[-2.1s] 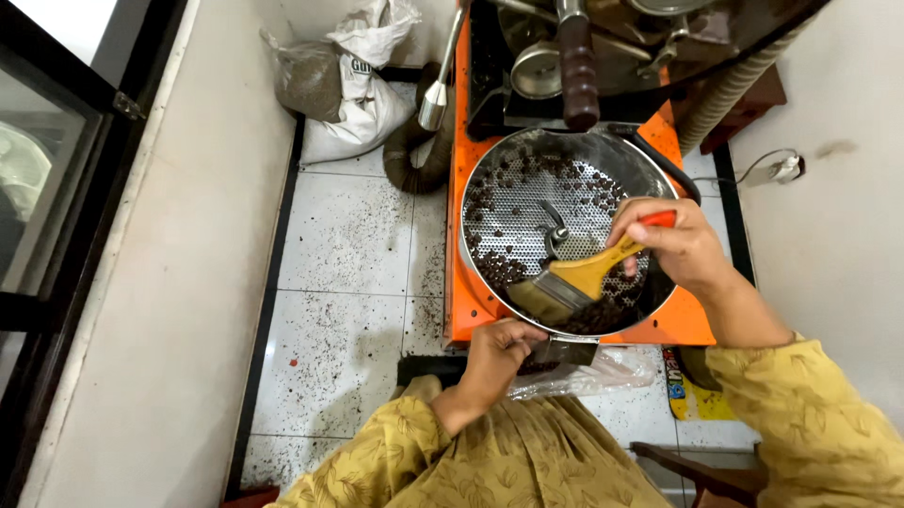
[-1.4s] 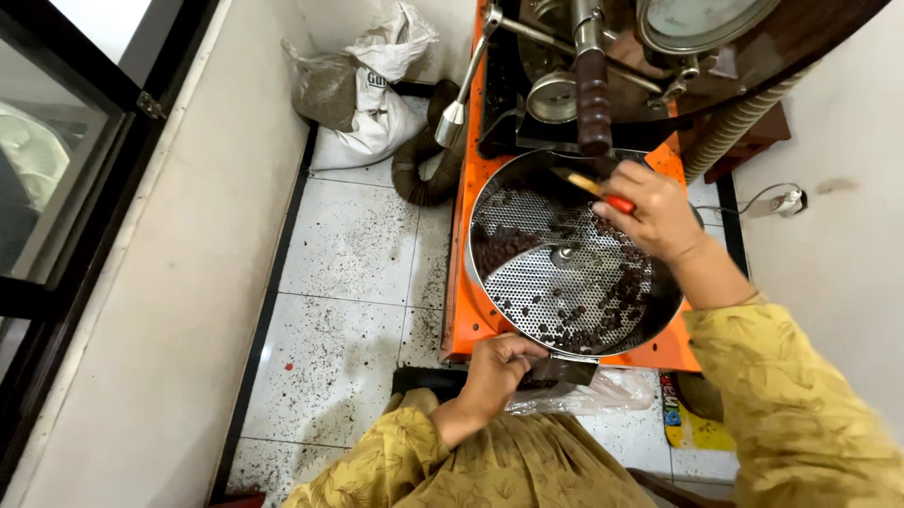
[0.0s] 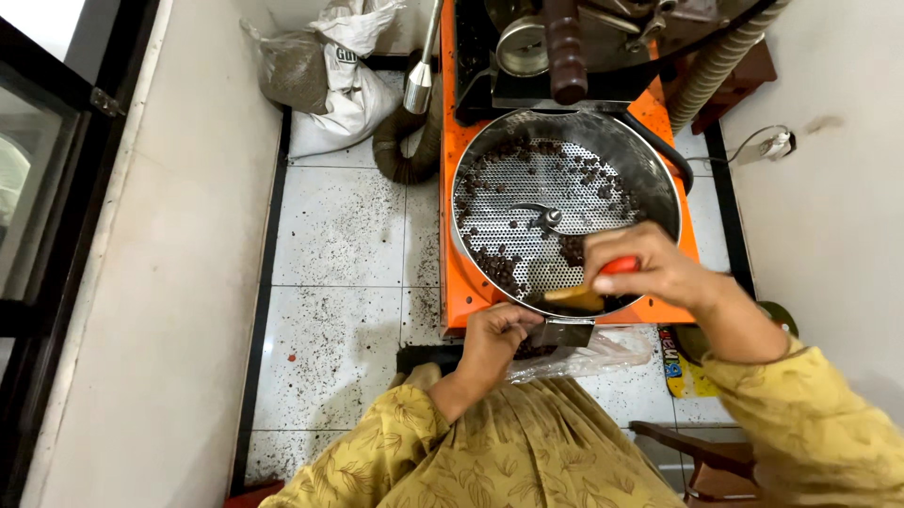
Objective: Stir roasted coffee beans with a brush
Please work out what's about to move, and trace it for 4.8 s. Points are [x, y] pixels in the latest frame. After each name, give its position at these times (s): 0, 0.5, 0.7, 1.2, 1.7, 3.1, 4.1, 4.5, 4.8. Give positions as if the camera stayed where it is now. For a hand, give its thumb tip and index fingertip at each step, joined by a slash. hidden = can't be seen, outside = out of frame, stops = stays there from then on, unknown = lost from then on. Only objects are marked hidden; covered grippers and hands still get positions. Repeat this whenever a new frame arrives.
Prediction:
yellow paintbrush with red-tipped handle: [579, 294] [536, 249] [528, 263] [518, 179] [565, 179] [580, 278] [559, 168] [598, 276] [582, 267]
right hand: [588, 283]/[588, 292] [563, 255]/[556, 257] [546, 256]/[538, 258] [549, 149]/[546, 156] [581, 213]/[569, 190] [607, 259]/[595, 271] [580, 199]/[570, 181] [629, 269]/[613, 273] [617, 241]/[599, 251]

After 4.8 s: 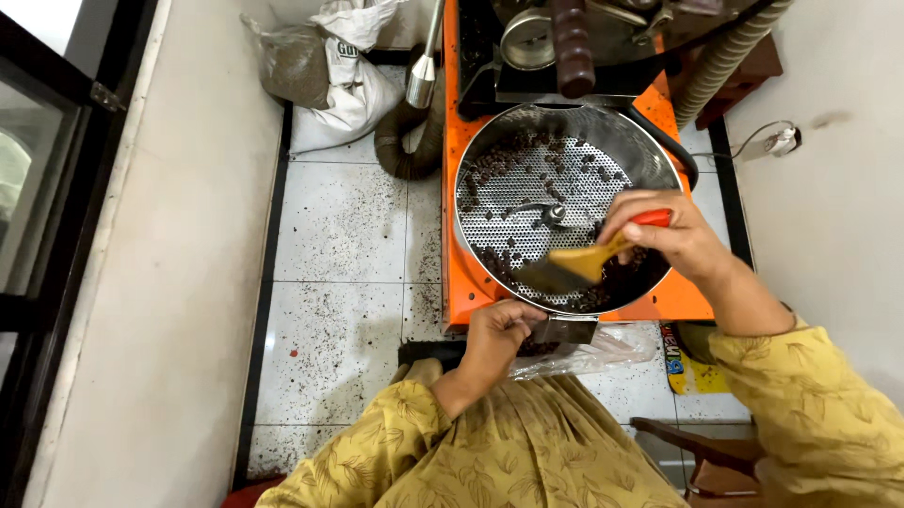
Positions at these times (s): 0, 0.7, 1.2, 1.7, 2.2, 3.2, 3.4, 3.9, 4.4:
yellow paintbrush with red-tipped handle: [585, 261] [577, 274] [597, 249] [583, 262] [589, 265] [593, 184] [597, 257] [567, 291] [575, 277]
right hand: [621, 235]/[602, 244] [595, 237]/[586, 252] [620, 214]/[612, 228] [596, 200]/[586, 220] [588, 237]/[585, 240] [585, 230]/[596, 211] [592, 277]/[596, 262] [587, 298]/[589, 307] [588, 271]/[589, 281]

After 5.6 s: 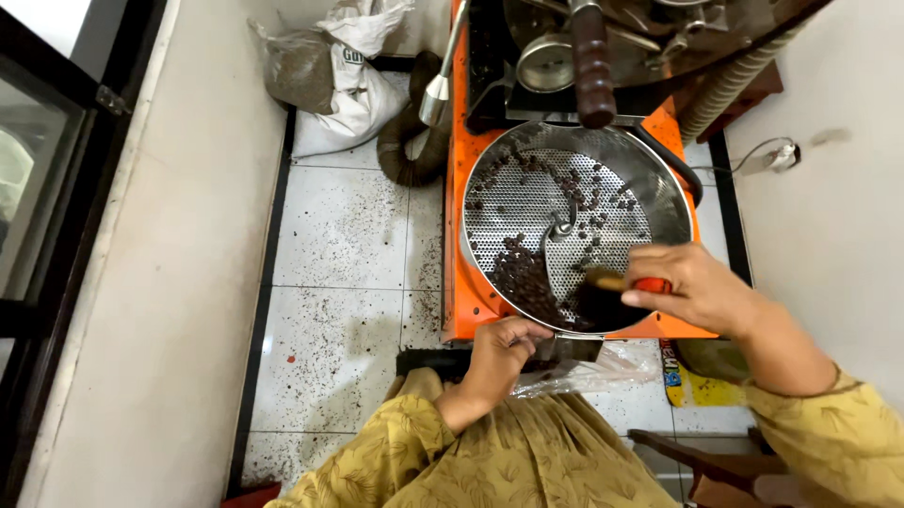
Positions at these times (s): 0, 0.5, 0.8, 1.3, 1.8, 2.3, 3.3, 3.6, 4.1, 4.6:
yellow paintbrush with red-tipped handle: [609, 282] [510, 196] [561, 154] [600, 282] [579, 295] [525, 246] [613, 289] [601, 292] [566, 305] [604, 298]
right hand: [623, 298]/[634, 297] [528, 207]/[528, 203] [575, 182]/[578, 166] [626, 304]/[620, 295] [599, 296]/[600, 303] [542, 222]/[543, 230] [635, 301]/[635, 300] [620, 303]/[622, 307] [592, 300]/[583, 304] [613, 268]/[603, 275]

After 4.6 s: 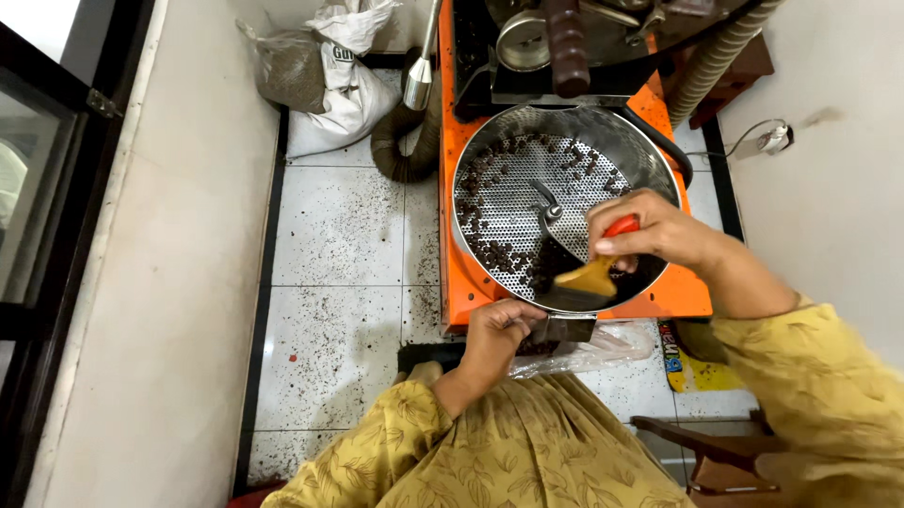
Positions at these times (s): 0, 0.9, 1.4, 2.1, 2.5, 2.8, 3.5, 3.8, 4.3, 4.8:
yellow paintbrush with red-tipped handle: [590, 275] [547, 144] [614, 217] [553, 264] [574, 270] [550, 253] [580, 170] [616, 256] [558, 276] [578, 265]
right hand: [597, 245]/[589, 253] [563, 123]/[567, 125] [632, 237]/[636, 230] [589, 224]/[576, 235] [594, 227]/[585, 236] [579, 211]/[570, 223] [593, 202]/[597, 189] [633, 244]/[629, 254] [584, 251]/[571, 257] [598, 243]/[589, 252]

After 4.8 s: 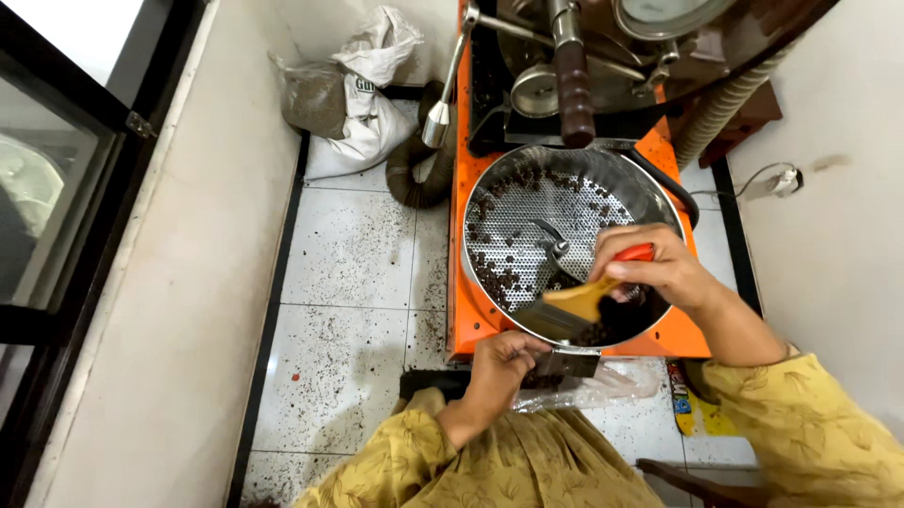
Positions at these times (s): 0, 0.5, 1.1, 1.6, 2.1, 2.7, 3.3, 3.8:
yellow paintbrush with red-tipped handle: [579, 298] [534, 185] [618, 263] [595, 304] [584, 320] [582, 200] [708, 294] [731, 376]
clear plastic bag: [586, 388] [583, 388] [583, 389] [590, 380] [579, 380] [607, 373] [602, 376] [589, 384]
left hand: [529, 359]/[549, 349] [527, 359]/[546, 351] [530, 359]/[547, 349] [541, 361]/[553, 348] [532, 355]/[543, 347] [526, 361]/[543, 353] [524, 363]/[541, 352] [529, 373]/[519, 348]
right hand: [599, 277]/[591, 286] [552, 180]/[551, 175] [631, 287]/[621, 271] [612, 322]/[614, 323] [607, 340]/[601, 332] [585, 235]/[573, 215] [750, 364]/[723, 348] [666, 399]/[648, 395]

